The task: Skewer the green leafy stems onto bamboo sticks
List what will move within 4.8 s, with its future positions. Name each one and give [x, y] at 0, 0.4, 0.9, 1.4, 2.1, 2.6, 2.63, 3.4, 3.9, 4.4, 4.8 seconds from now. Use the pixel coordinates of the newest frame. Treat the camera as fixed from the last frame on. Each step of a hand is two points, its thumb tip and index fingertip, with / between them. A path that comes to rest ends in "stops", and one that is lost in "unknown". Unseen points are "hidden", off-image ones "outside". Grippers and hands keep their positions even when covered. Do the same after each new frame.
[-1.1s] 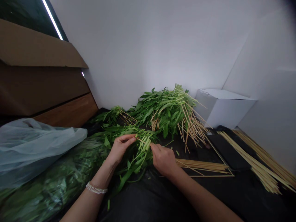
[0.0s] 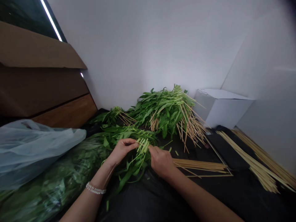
bamboo skewer with leafy stems: [144, 146] [144, 146] [167, 123] [164, 125] [144, 145] [144, 141] [144, 141] [144, 141] [144, 142] [143, 143] [141, 144]
green leafy stem: hidden hidden hidden [132, 166] [126, 134] [134, 137] [134, 137] [135, 138] [135, 138] [137, 141] [136, 142]
left hand: [140, 145]/[138, 144] [140, 146]/[139, 146] [137, 143]/[136, 147] [133, 174]/[135, 171] [128, 134]/[128, 132] [134, 138]/[134, 136] [134, 139]/[134, 136] [135, 138]/[135, 136] [134, 139]/[136, 138] [137, 141]/[137, 141] [142, 148]/[143, 142]
right hand: [153, 153]/[148, 148] [153, 154]/[148, 149] [174, 132]/[171, 127] [172, 133]/[169, 129] [155, 149]/[150, 146] [156, 148]/[150, 142] [156, 148]/[150, 142] [155, 149]/[149, 142] [155, 150]/[149, 143] [155, 152]/[149, 145] [152, 151]/[147, 145]

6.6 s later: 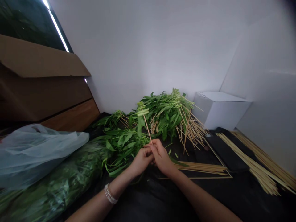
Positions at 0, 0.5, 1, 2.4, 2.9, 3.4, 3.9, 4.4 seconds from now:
bamboo skewer with leafy stems: [143, 115] [111, 97] [114, 118] stops
bamboo skewer: hidden hidden hidden [166, 153] [161, 149] [152, 145] stops
green leafy stem: hidden hidden hidden [119, 144] [140, 151] stops
left hand: [160, 154]/[159, 159] [132, 118]/[130, 118] [134, 117]/[132, 117] [120, 130]/[122, 129] [143, 145]/[144, 142] [144, 145]/[144, 142] [144, 145]/[144, 143] [144, 145]/[146, 145]
right hand: [152, 146]/[150, 145] [153, 145]/[151, 140] [159, 139]/[157, 136] [167, 158]/[164, 160] [165, 148]/[164, 152] [154, 148]/[151, 147] stops

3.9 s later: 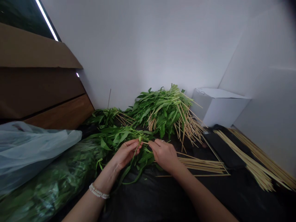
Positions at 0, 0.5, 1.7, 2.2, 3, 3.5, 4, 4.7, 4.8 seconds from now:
bamboo skewer: [150, 144] [149, 144] [152, 135] [154, 133] [153, 134] [152, 135] [147, 140] stops
green leafy stem: [137, 150] [138, 150] [142, 139] [146, 136] [145, 135] [144, 136] [138, 142] stops
green leafy stem: hidden hidden hidden hidden [127, 142] [122, 135] [128, 135] [132, 138] [132, 138]
left hand: [140, 143]/[141, 141] [141, 144]/[143, 143] [135, 139]/[133, 129] [130, 138]/[130, 141] [132, 143]/[133, 142] [123, 137]/[124, 134] [129, 135]/[129, 132] [131, 137]/[132, 133] [132, 137]/[132, 133]
right hand: [153, 146]/[149, 145] [152, 147]/[149, 146] [157, 140]/[156, 142] [158, 138]/[158, 141] [157, 139]/[156, 141] [156, 139]/[156, 142] [153, 145]/[150, 144] stops

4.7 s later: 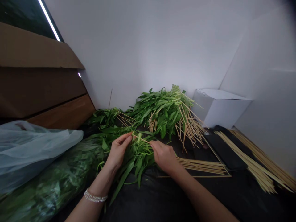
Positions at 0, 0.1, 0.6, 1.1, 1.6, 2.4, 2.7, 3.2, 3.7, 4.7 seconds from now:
left hand: [133, 137]/[133, 133] [133, 137]/[133, 134] [132, 136]/[132, 134] [133, 137]/[133, 135] [133, 137]/[133, 135] [134, 138]/[134, 136] [137, 140]/[137, 140] [127, 135]/[130, 133] [101, 165]/[103, 158] [135, 138]/[137, 133]

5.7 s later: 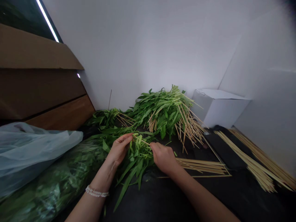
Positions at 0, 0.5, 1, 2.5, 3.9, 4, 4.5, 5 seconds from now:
bamboo skewer: [147, 142] [147, 142] [147, 143] [146, 143] [147, 145] [147, 145] [156, 133] [165, 128]
green leafy stem: [133, 139] [133, 138] [133, 139] [135, 138] [137, 142] [138, 143] hidden hidden
left hand: [134, 138]/[132, 134] [134, 137]/[133, 134] [134, 137]/[132, 134] [136, 138]/[133, 133] [138, 140]/[137, 139] [139, 141]/[139, 140] [128, 133]/[136, 136] [142, 149]/[142, 145]
right hand: [153, 148]/[151, 149] [153, 148]/[151, 149] [153, 148]/[150, 148] [153, 149]/[150, 150] [151, 150]/[148, 150] [151, 150]/[148, 150] [163, 139]/[159, 138] [169, 134]/[166, 133]

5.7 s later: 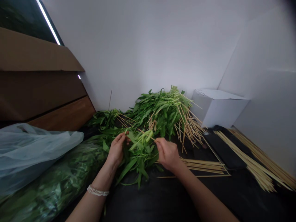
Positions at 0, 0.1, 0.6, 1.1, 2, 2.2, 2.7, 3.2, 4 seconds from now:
bamboo skewer: [153, 138] [152, 141] [148, 142] [148, 143] [147, 142] [147, 142] [147, 143] [147, 143] [139, 160]
green leafy stem: [126, 135] [127, 135] [130, 135] [133, 136] [133, 135] [133, 135] [133, 136] [135, 138] hidden
left hand: [128, 135]/[128, 133] [128, 135]/[128, 133] [133, 136]/[132, 135] [135, 137]/[135, 136] [135, 137]/[136, 137] [135, 137]/[136, 137] [135, 137]/[135, 138] [136, 138]/[137, 139] [141, 145]/[142, 141]
right hand: [159, 144]/[155, 144] [157, 146]/[153, 146] [155, 147]/[152, 148] [155, 148]/[152, 148] [155, 149]/[152, 148] [155, 149]/[152, 147] [155, 149]/[151, 147] [155, 150]/[151, 148] [143, 162]/[146, 163]

